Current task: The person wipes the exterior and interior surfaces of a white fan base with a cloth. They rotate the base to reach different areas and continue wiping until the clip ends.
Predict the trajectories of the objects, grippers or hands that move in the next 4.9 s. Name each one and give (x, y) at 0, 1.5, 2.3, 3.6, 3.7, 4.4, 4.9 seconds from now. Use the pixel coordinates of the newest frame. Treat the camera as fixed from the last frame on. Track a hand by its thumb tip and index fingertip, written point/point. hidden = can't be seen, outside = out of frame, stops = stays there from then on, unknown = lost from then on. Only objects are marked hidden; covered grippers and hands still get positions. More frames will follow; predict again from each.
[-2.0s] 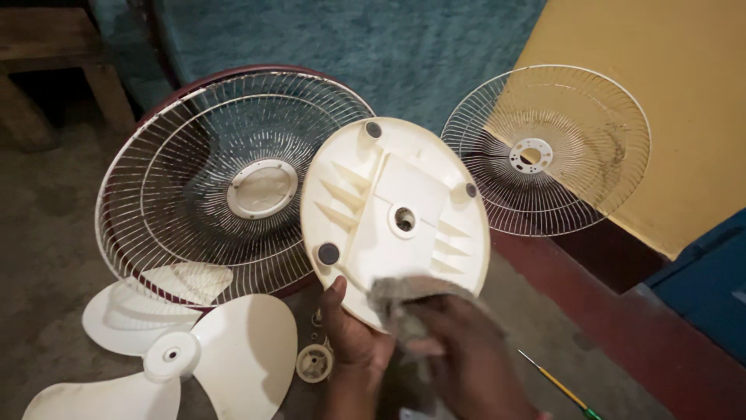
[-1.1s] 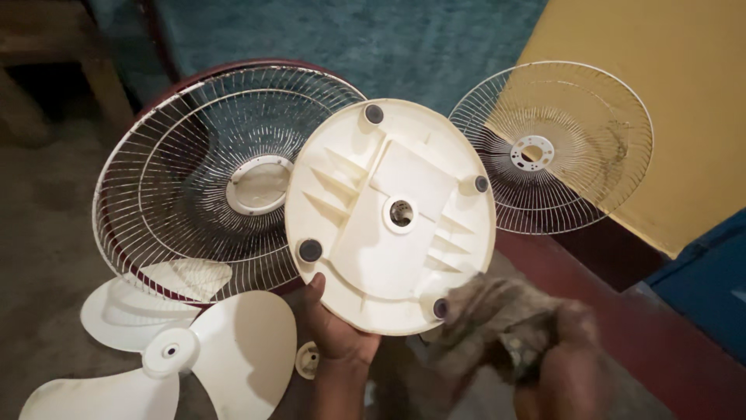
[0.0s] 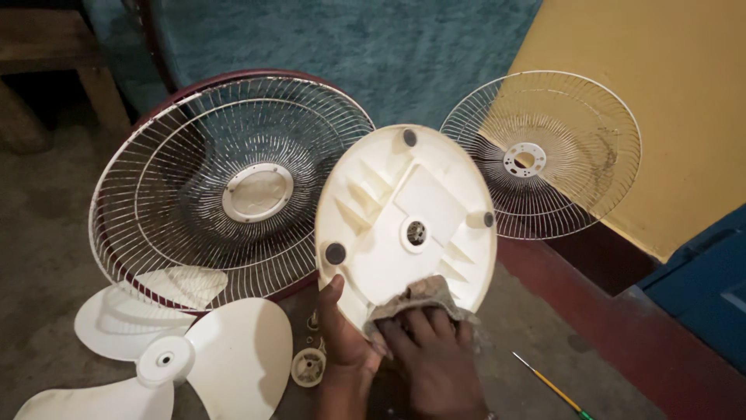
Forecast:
round white fan base: (410, 233) (426, 261) (439, 282) (452, 240) (446, 238) (441, 241) (435, 245)
grey patterned cloth: (424, 303) (464, 312) (475, 289) (443, 360) (441, 365) (407, 278) (416, 294)
left hand: (336, 279)/(359, 246) (349, 270)/(380, 247) (366, 288)/(396, 268) (373, 287)/(393, 265) (376, 284)/(394, 261) (348, 278)/(394, 255) (347, 282)/(391, 258)
right hand: (398, 360)/(385, 319) (487, 273)/(489, 266) (478, 243)/(492, 235) (489, 320)/(489, 312) (479, 318)/(477, 314) (411, 325)/(392, 288) (395, 336)/(401, 318)

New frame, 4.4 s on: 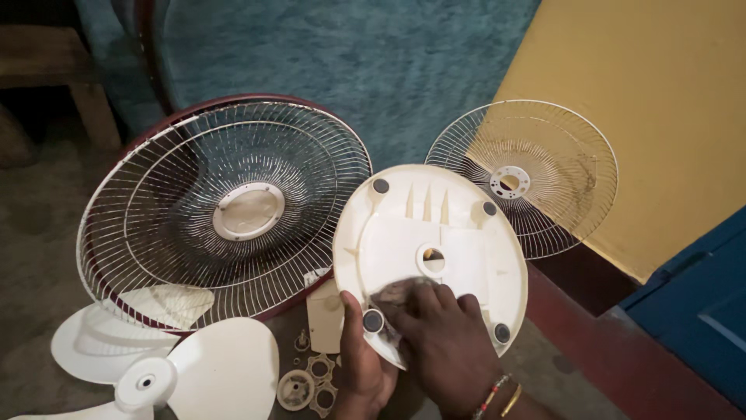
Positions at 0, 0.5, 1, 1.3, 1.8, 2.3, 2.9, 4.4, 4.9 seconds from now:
round white fan base: (431, 262) (426, 266) (406, 251) (394, 250) (410, 252) (424, 255) (420, 261) (389, 255) (361, 238)
grey patterned cloth: (400, 299) (408, 314) (428, 324) (379, 303) (448, 343) (389, 297) (442, 319) (395, 319) (442, 306)
left hand: (342, 298)/(387, 276) (341, 303)/(383, 279) (308, 295)/(348, 262) (305, 299)/(359, 274) (305, 297)/(343, 259) (319, 304)/(380, 280) (315, 297)/(359, 262) (314, 297)/(340, 273) (291, 291)/(315, 260)
right hand: (404, 344)/(385, 308) (388, 355)/(393, 338) (445, 296)/(439, 294) (365, 368)/(356, 317) (497, 302)/(477, 295) (356, 337)/(352, 297) (475, 276)/(443, 274) (399, 364)/(399, 344) (505, 256)/(481, 254)

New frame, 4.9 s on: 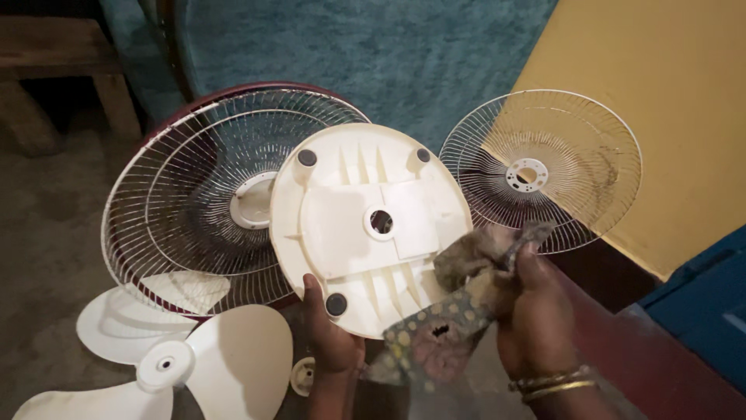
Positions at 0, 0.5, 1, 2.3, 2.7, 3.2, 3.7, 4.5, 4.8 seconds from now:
round white fan base: (375, 228) (388, 237) (399, 236) (399, 228) (408, 225) (406, 243) (412, 240) (438, 257) (429, 254)
grey patterned cloth: (457, 297) (406, 316) (519, 295) (447, 281) (399, 299) (397, 319) (395, 328) (420, 306) (411, 319)
left hand: (305, 278)/(328, 248) (311, 282)/(346, 255) (321, 278)/(345, 251) (383, 297)/(394, 285) (378, 310)/(392, 291) (351, 298)/(374, 298) (356, 303)/(368, 291) (392, 300)/(400, 281) (385, 301)/(395, 286)
right hand: (524, 248)/(499, 247) (392, 352)/(392, 324) (533, 267)/(528, 261) (416, 322)/(410, 273) (436, 332)/(424, 296) (412, 359)/(409, 332) (423, 335)/(414, 331) (439, 331)/(433, 306) (416, 338)/(417, 329)

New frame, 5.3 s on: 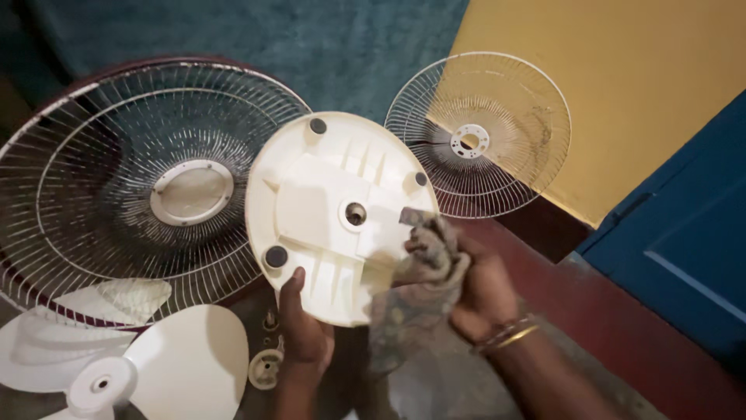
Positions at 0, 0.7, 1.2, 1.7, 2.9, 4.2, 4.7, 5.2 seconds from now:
round white fan base: (347, 217) (360, 225) (374, 230) (361, 226) (355, 226) (357, 233) (359, 221) (359, 224)
grey patterned cloth: (420, 286) (378, 278) (372, 340) (467, 289) (364, 323) (362, 324) (415, 356) (454, 322)
left hand: (297, 276)/(304, 249) (307, 283)/(321, 251) (301, 280)/(318, 254) (300, 280)/(315, 248) (295, 284)/(313, 245) (291, 279)/(311, 248) (277, 271)/(305, 239) (303, 278)/(327, 244)
right hand: (450, 233)/(419, 234) (376, 308)/(366, 287) (380, 321)/(366, 317) (482, 244)/(476, 237) (371, 314)/(363, 302) (364, 315)/(362, 305) (435, 282)/(417, 292) (472, 271)/(467, 266)

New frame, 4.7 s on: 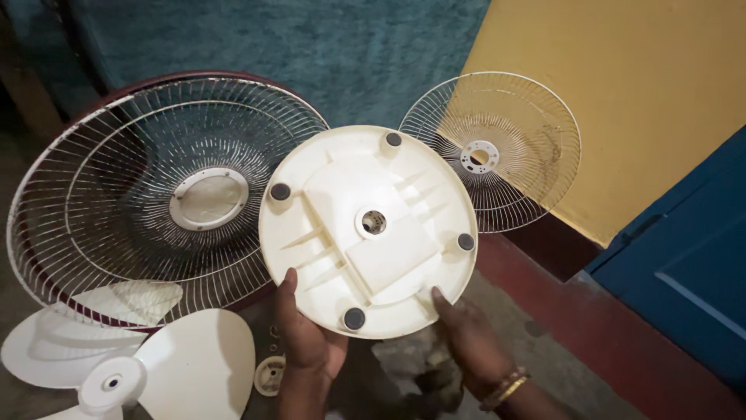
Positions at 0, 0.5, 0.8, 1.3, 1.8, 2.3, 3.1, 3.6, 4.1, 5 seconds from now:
grey patterned cloth: (420, 364) (459, 332) (371, 315) (366, 320) (386, 349) (373, 384) (412, 339) (392, 308) (355, 351) hidden
left hand: (290, 274)/(316, 244) (315, 282)/(337, 250) (311, 282)/(338, 249) (314, 283)/(344, 258) (309, 280)/(336, 254) (315, 285)/(335, 261) (307, 291)/(317, 254) (311, 290)/(322, 254) (298, 287)/(319, 260) (273, 305)/(332, 272)
right hand: (442, 292)/(423, 301) (479, 283)/(473, 278) (387, 311)/(378, 299) (369, 327)/(368, 321) (396, 366)/(355, 314) (377, 373)/(370, 325) (425, 288)/(411, 287) (395, 308)/(382, 288) (364, 346)/(349, 331) (323, 358)/(316, 338)

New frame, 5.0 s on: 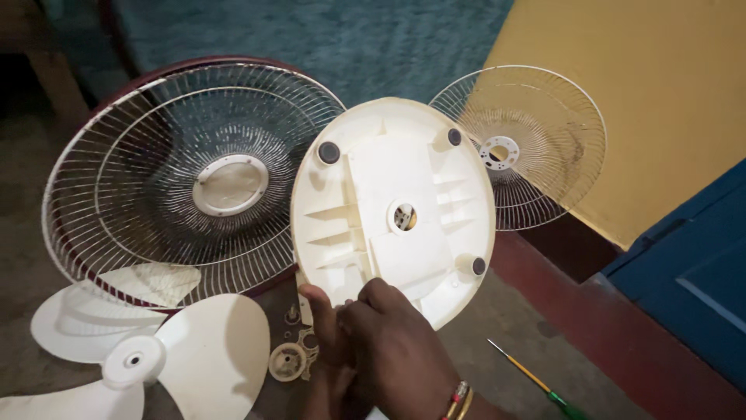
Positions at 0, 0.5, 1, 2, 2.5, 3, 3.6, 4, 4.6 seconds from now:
round white fan base: (396, 217) (391, 219) (404, 218) (397, 225) (406, 220) (410, 221) (391, 208) (375, 206) (374, 209)
grey patterned cloth: hidden hidden (404, 337) (435, 370) (417, 319) (418, 334) (421, 335) (375, 319) (475, 285)
left hand: (300, 291)/(356, 263) (330, 304)/(380, 293) (338, 284)/(373, 256) (394, 287)/(406, 263) (362, 274)/(397, 256) (355, 273)/(387, 252) (347, 275)/(358, 251) (331, 282)/(355, 257) (325, 276)/(354, 247)
right hand: (352, 346)/(346, 325) (370, 333)/(366, 313) (419, 334)/(408, 320) (463, 310)/(459, 324) (419, 343)/(403, 306) (431, 341)/(402, 300) (428, 334)/(421, 301) (392, 328)/(380, 321) (522, 242)/(514, 238)

